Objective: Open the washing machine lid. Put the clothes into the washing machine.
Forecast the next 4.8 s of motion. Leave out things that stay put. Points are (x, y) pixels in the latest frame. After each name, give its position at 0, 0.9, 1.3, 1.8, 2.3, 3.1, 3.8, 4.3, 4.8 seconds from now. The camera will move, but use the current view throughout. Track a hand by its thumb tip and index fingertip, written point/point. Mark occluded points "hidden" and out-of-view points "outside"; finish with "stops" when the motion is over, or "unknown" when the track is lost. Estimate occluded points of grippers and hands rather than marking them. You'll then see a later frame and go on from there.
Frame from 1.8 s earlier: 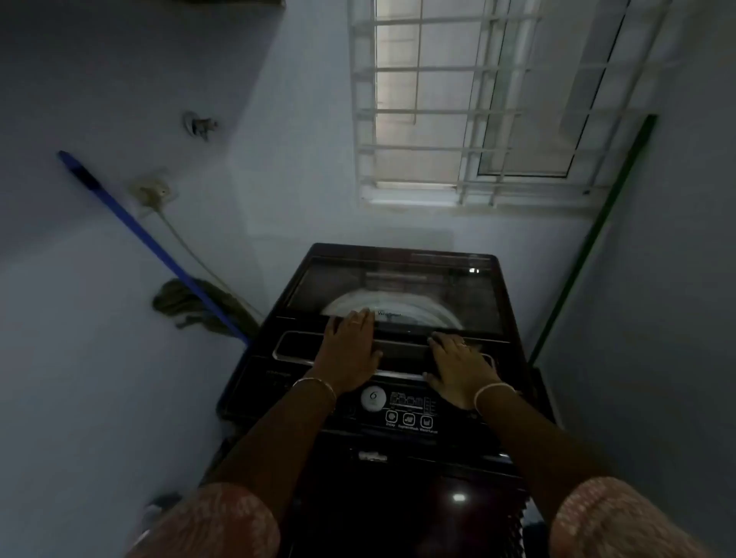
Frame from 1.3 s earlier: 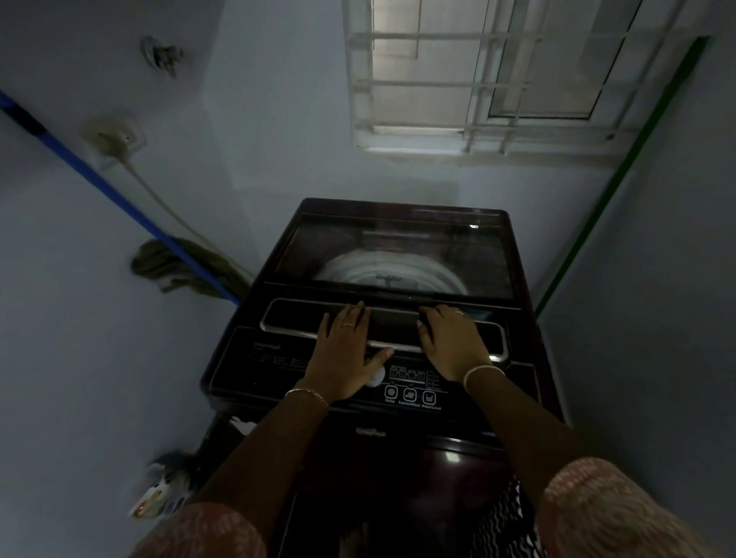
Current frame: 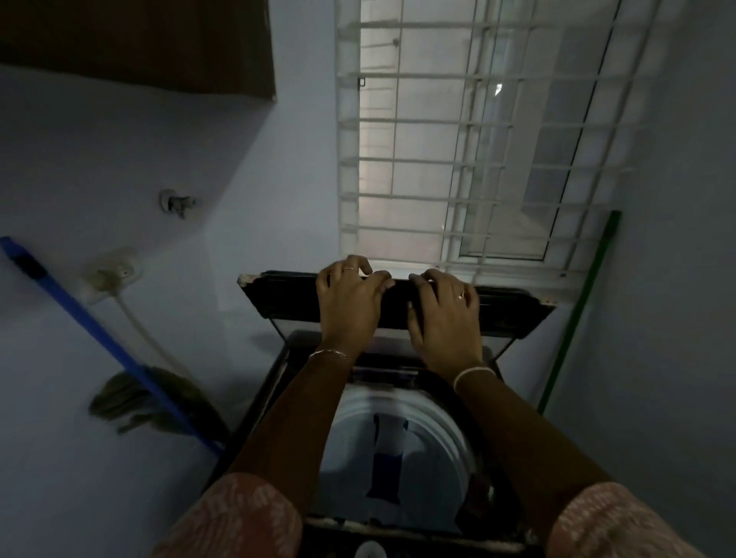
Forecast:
glass washing machine lid with black frame: (394, 316) (406, 307) (408, 312) (405, 305) (403, 290) stops
left hand: (384, 280)/(383, 280) (385, 253)/(380, 217) (387, 256)/(381, 219) (387, 262)/(375, 224) (398, 329)/(384, 286) outside/(511, 519) outside outside outside
right hand: (414, 305)/(419, 279) (400, 249)/(412, 215) (397, 253)/(410, 217) (396, 245)/(412, 223) (400, 328)/(414, 295) outside outside outside outside

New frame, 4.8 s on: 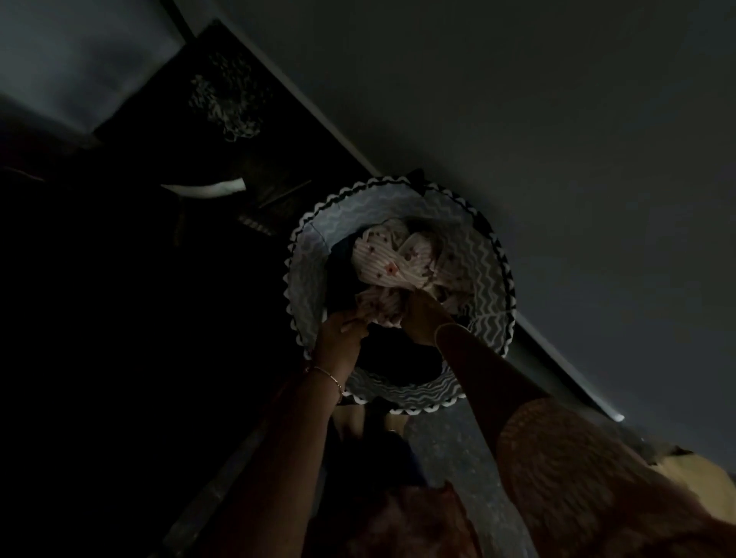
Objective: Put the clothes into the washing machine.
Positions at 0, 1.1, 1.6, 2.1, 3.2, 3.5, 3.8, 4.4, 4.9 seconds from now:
pink striped floral garment: (399, 272) (493, 333) hidden hidden hidden hidden hidden hidden hidden
left hand: (361, 328)/(369, 320) (502, 421)/(442, 345) (477, 326)/(339, 161) unknown

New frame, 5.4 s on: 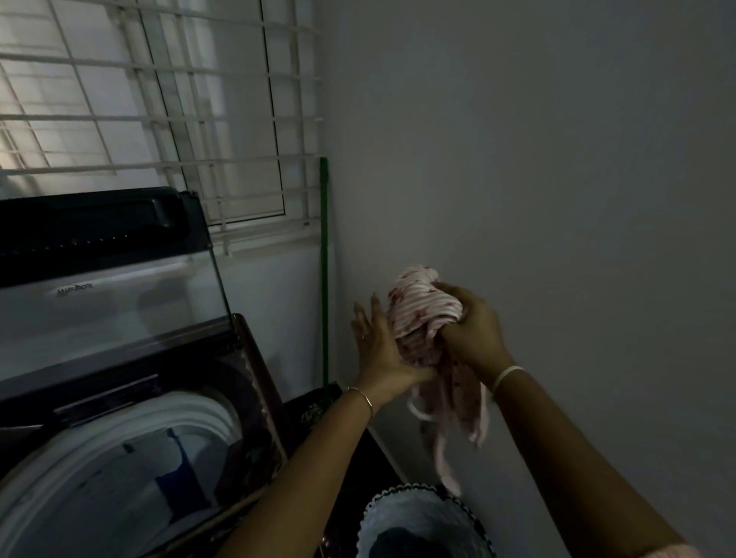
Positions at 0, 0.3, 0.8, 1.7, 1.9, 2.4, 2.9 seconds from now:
pink striped floral garment: (425, 328) (417, 328) (435, 340) (421, 338) (435, 321) (414, 335) (379, 322)
left hand: (444, 366)/(369, 297) (442, 346)/(399, 297) (399, 280)/(430, 287) (382, 301)/(413, 309) (388, 302)/(411, 307) (372, 293)/(401, 301) (354, 301)/(382, 299)
right hand: (437, 322)/(431, 286) (430, 322)/(421, 295) (471, 367)/(433, 361) (462, 328)/(432, 328) (479, 350)/(439, 347) (470, 303)/(429, 303) (413, 362)/(406, 317)

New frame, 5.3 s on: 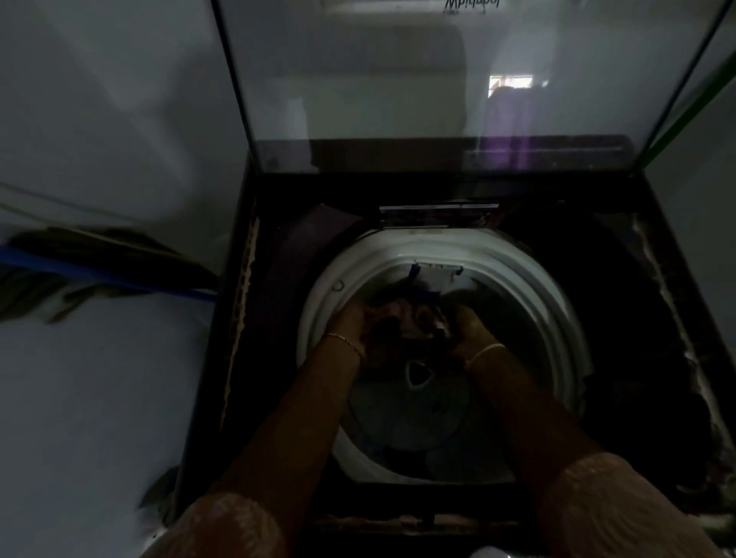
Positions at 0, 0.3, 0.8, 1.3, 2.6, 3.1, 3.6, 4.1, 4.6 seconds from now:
pink striped floral garment: (407, 324) (402, 335) (453, 380) stops
dark blue pinstriped trousers: (597, 465) (597, 465) (597, 465) (597, 465) (597, 465) (615, 490) (653, 519) outside outside
left hand: (374, 301)/(386, 304) (371, 301)/(389, 303) (465, 285)/(498, 281) outside (611, 491)/(592, 489) (590, 490)/(589, 474) (638, 512)/(631, 513) outside outside
right hand: (441, 305)/(422, 305) (441, 308)/(425, 311) (600, 295)/(574, 276) outside outside outside outside outside outside

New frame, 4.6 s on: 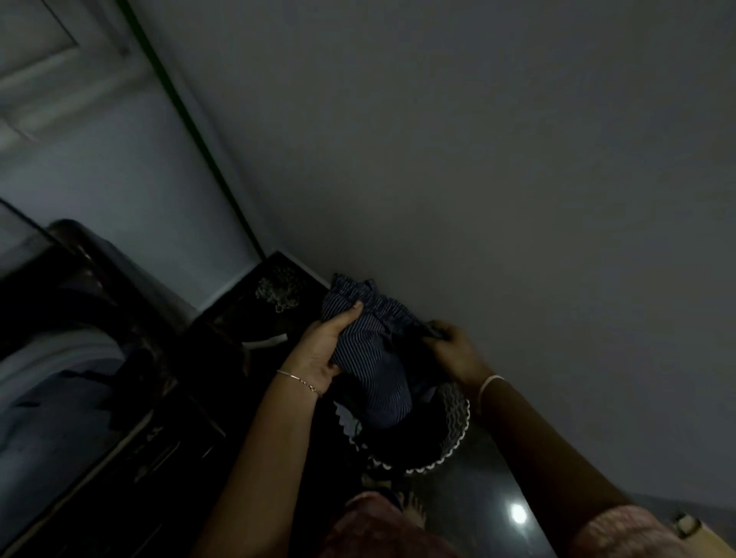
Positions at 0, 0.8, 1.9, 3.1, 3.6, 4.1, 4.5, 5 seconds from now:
dark blue pinstriped trousers: (379, 351) (343, 288) outside (214, 32) (189, 21) (208, 72) (184, 86) (218, 70)
left hand: (365, 304)/(370, 311) (285, 190)/(297, 188) (308, 115)/outside outside (76, 42)/(83, 17) (271, 139)/outside (186, 53)/(133, 59) (100, 1)/(162, 16)
right hand: (419, 341)/(414, 338) (409, 172)/(396, 179) outside (157, 150)/outside (262, 13)/outside (217, 2)/outside (82, 15)/outside (297, 119)/(286, 146)

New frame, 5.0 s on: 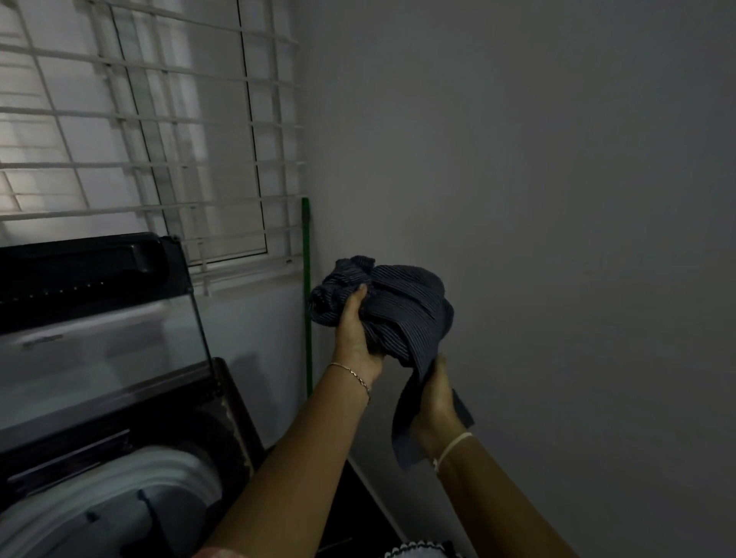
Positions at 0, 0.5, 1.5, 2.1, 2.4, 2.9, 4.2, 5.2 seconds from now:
dark blue pinstriped trousers: (397, 313) (403, 331) (272, 410) (84, 518) (106, 548) (161, 549) hidden hidden
left hand: (371, 286)/(384, 289) (372, 307)/(396, 312) (237, 401)/(255, 393) (46, 514)/(64, 510) (74, 545)/(86, 546) (141, 552)/outside (373, 445)/(389, 444) outside
right hand: (440, 351)/(418, 358) (465, 325)/(412, 313) (331, 384)/(277, 385) (147, 457)/(104, 484) (157, 504)/(125, 525) (182, 520)/(161, 526) (423, 439)/(406, 434) outside

